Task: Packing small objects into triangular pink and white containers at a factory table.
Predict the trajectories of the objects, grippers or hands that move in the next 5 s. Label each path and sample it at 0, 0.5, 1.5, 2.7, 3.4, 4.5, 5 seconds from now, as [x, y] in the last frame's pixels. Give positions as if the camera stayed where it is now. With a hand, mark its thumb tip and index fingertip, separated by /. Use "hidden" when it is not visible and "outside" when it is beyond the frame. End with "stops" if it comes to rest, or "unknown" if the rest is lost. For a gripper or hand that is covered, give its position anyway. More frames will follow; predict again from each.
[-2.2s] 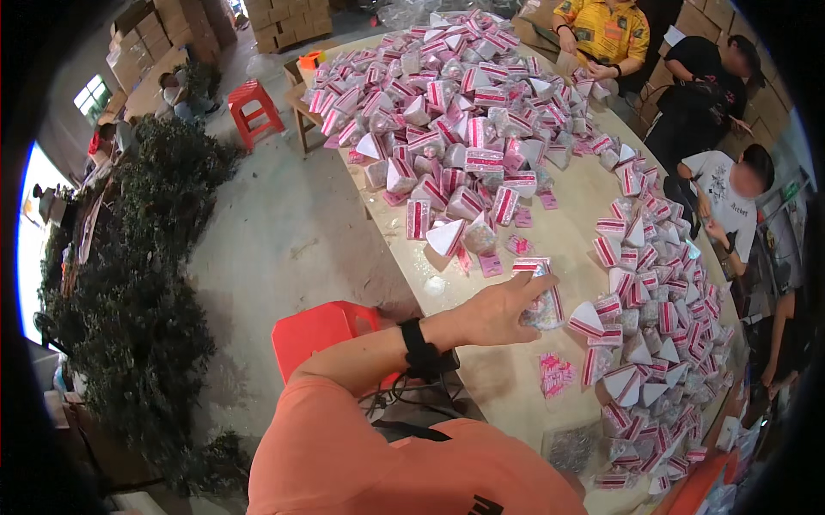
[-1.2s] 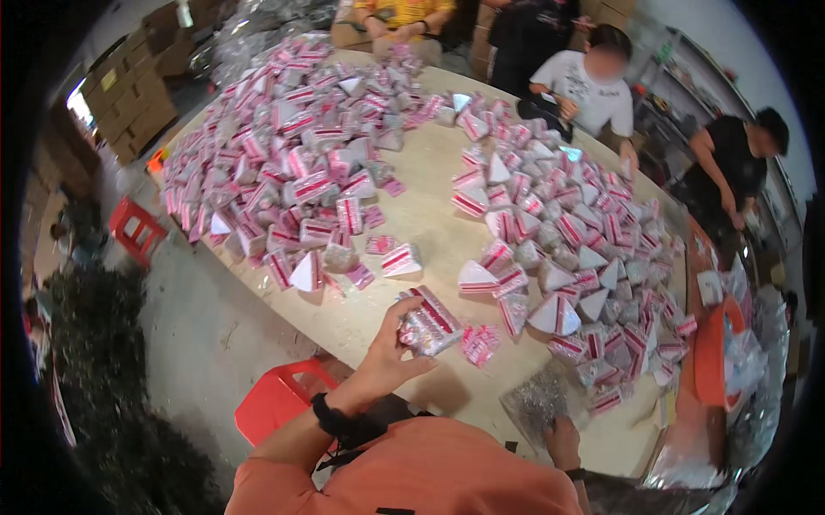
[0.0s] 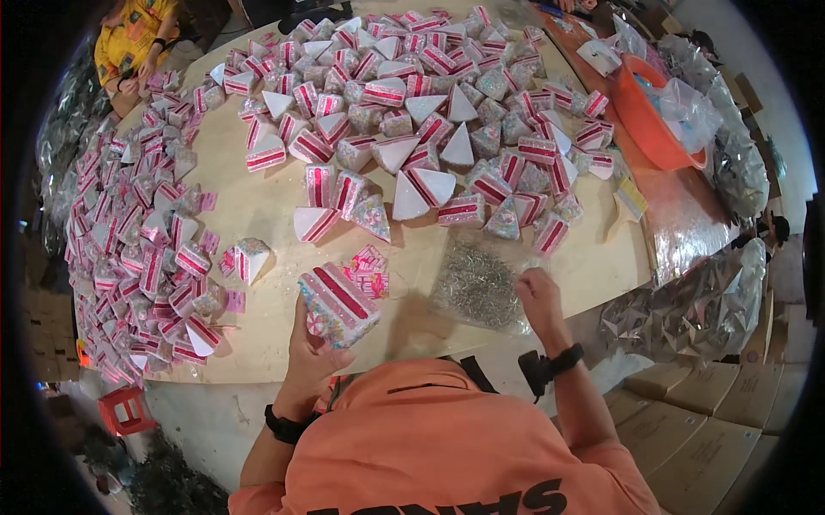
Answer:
pink and white cake-slice ornament: [339, 305] [344, 298] [353, 290] [359, 295] [352, 282] [317, 297] [313, 298]
left hand: [355, 355]/[311, 285] [363, 346]/[321, 272] [366, 340]/[333, 265] [363, 330]/[342, 267] [324, 305]/[341, 264] [316, 311]/[296, 290] [352, 325]/[347, 297]
right hand: [519, 284]/[521, 284] [521, 290]/[523, 290] [521, 280]/[518, 285] [504, 296]/[504, 291] [514, 292]/[513, 289] [501, 288]/[504, 284] [502, 291]/[507, 287]

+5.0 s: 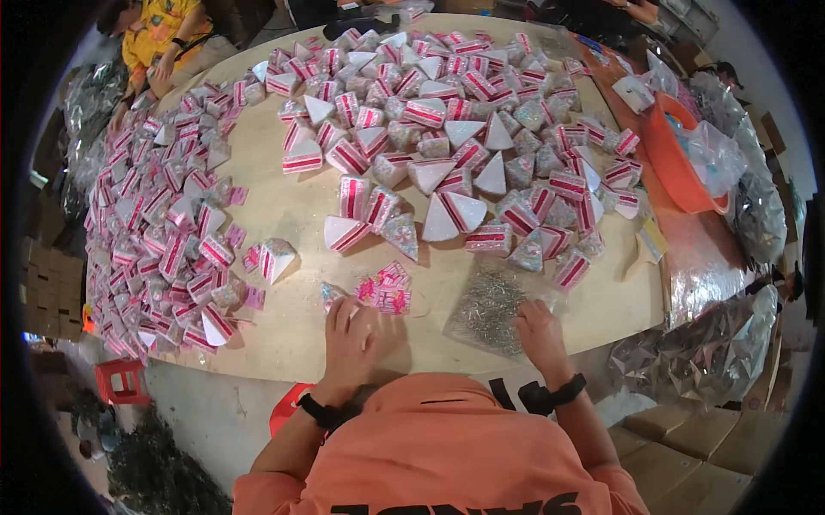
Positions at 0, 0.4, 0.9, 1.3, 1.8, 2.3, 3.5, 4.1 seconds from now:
small pink hang tag: hidden hidden [400, 300] [430, 324] [448, 341] [439, 346] [447, 345] [452, 353]
left hand: [369, 337]/[368, 309] [399, 319]/[409, 295] [407, 316]/[401, 283] [428, 335]/[440, 303] [433, 353]/[458, 314] [423, 362]/[442, 337] [431, 322]/[429, 322] [434, 323]/[433, 328]
right hand: [519, 320]/[524, 316] [518, 323]/[524, 317] [522, 316]/[526, 315] [479, 307]/[482, 304] [466, 324]/[468, 326] [451, 324]/[454, 328] [457, 311]/[454, 315] [461, 310]/[458, 329]

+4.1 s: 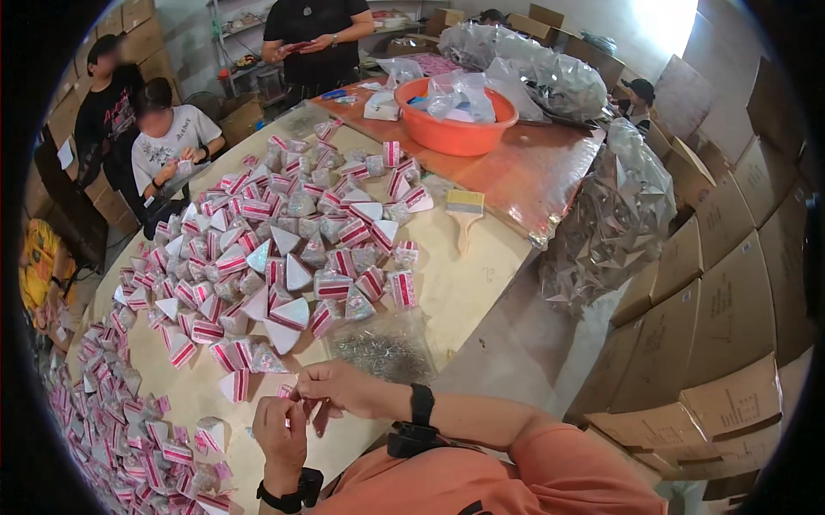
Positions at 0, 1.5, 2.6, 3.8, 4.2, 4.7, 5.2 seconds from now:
pink and white cake-slice ornament: [264, 439] [264, 439] [275, 433] [207, 428] [202, 432] [204, 433] [211, 432]
small pink hang tag: [318, 416] [334, 429] [316, 424] [227, 448] [225, 448] [232, 443] [232, 438]
left hand: [295, 405]/[291, 408] [305, 420]/[309, 428] [291, 437]/[263, 435] [230, 433]/[198, 417] [231, 439]/[190, 422] [233, 438]/[190, 422] [238, 432]/[194, 429]
right hand: [296, 385]/[307, 398] [309, 423]/[306, 415] [309, 418]/[302, 413] [222, 436]/[222, 432] [222, 438]/[219, 433] [231, 432]/[224, 431] [233, 429]/[229, 427]

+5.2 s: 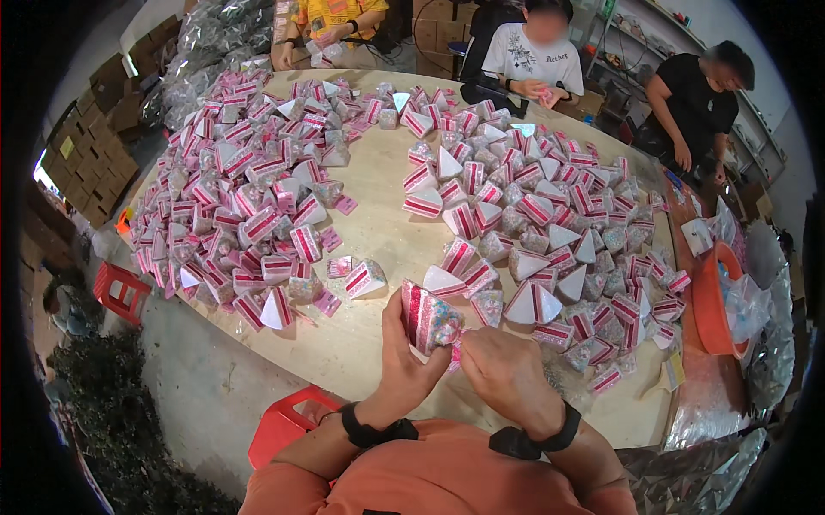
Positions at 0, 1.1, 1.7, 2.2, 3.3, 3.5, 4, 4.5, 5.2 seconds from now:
pink and white cake-slice ornament: [429, 319] [424, 327] [369, 318] hidden hidden hidden hidden hidden hidden
small pink hang tag: [455, 355] [453, 357] [428, 362] hidden hidden hidden hidden hidden hidden
left hand: [444, 343]/[406, 290] [439, 348]/[407, 297] [386, 335]/[360, 299] [253, 191]/[254, 184] [453, 360]/[453, 342] [452, 357]/[453, 340] [457, 360]/[456, 349] [454, 359]/[449, 349] [453, 358]/[443, 358]
right hand: [467, 352]/[468, 347] [455, 344]/[461, 340] [422, 340]/[424, 333] [462, 363]/[460, 362] [554, 395]/[555, 395] [567, 385]/[568, 388] [561, 392]/[562, 391] [561, 397]/[560, 396] [561, 397]/[558, 398]

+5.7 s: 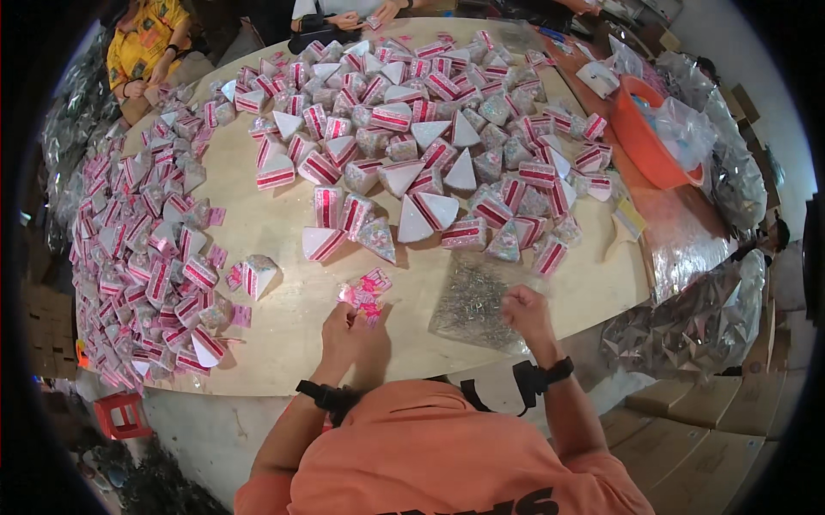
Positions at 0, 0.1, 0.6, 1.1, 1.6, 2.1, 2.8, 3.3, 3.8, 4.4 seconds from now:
small pink hang tag: [369, 310] [369, 310] [369, 310] [369, 310] [370, 312] [368, 325] [416, 363] [410, 368] [439, 395] [410, 388]
left hand: [360, 317]/[354, 316] [358, 316]/[351, 312] [456, 334]/[454, 324] [448, 325]/[444, 330] [370, 329]/[357, 310] [372, 344]/[354, 318] [408, 383]/[395, 353] [406, 361]/[398, 360] [406, 388]/[406, 348] [397, 359]/[386, 362]
right hand: [504, 298]/[503, 302] [506, 297]/[504, 301] [467, 314]/[465, 314] [461, 328]/[458, 326] [461, 343]/[460, 342] [468, 333]/[462, 332] [432, 337]/[433, 334] [415, 348]/[413, 346] [405, 365]/[407, 371] [401, 361]/[399, 358]

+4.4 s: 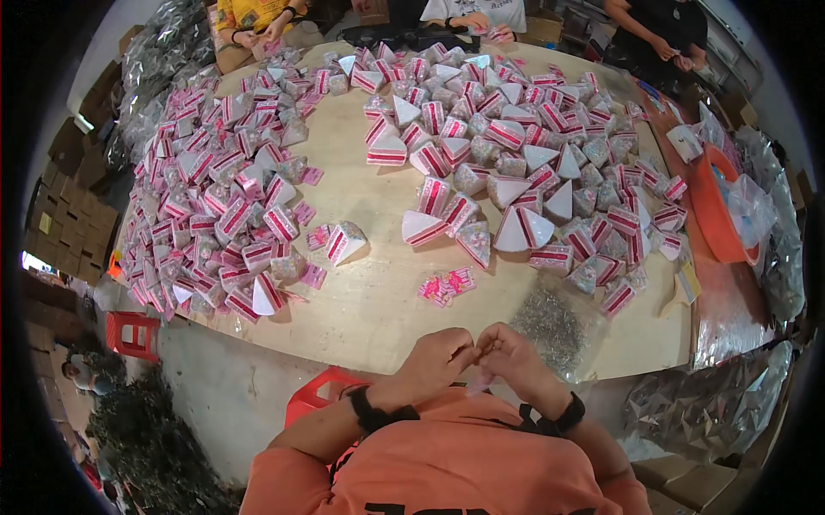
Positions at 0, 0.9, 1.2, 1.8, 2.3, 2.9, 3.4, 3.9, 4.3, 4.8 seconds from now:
pink and white cake-slice ornament: [423, 229] [423, 229] [431, 230] [424, 240] [438, 244] [417, 250] [408, 261] [413, 258] stops
left hand: [475, 353]/[463, 353] [428, 242]/[430, 206] [423, 225]/[420, 213] [415, 256]/[400, 248] [441, 262]/[418, 233] [447, 280]/[410, 234] [447, 294]/[383, 241] [451, 292]/[381, 242] [453, 290]/[376, 240] [453, 286]/[377, 239]
right hand: [480, 355]/[477, 352] [509, 343]/[511, 337] [519, 347]/[520, 341] [500, 349]/[500, 341] [505, 357]/[505, 350] [490, 315]/[482, 297] [461, 312]/[453, 293] [464, 310]/[459, 298] [466, 305]/[461, 294] [467, 299]/[465, 292]

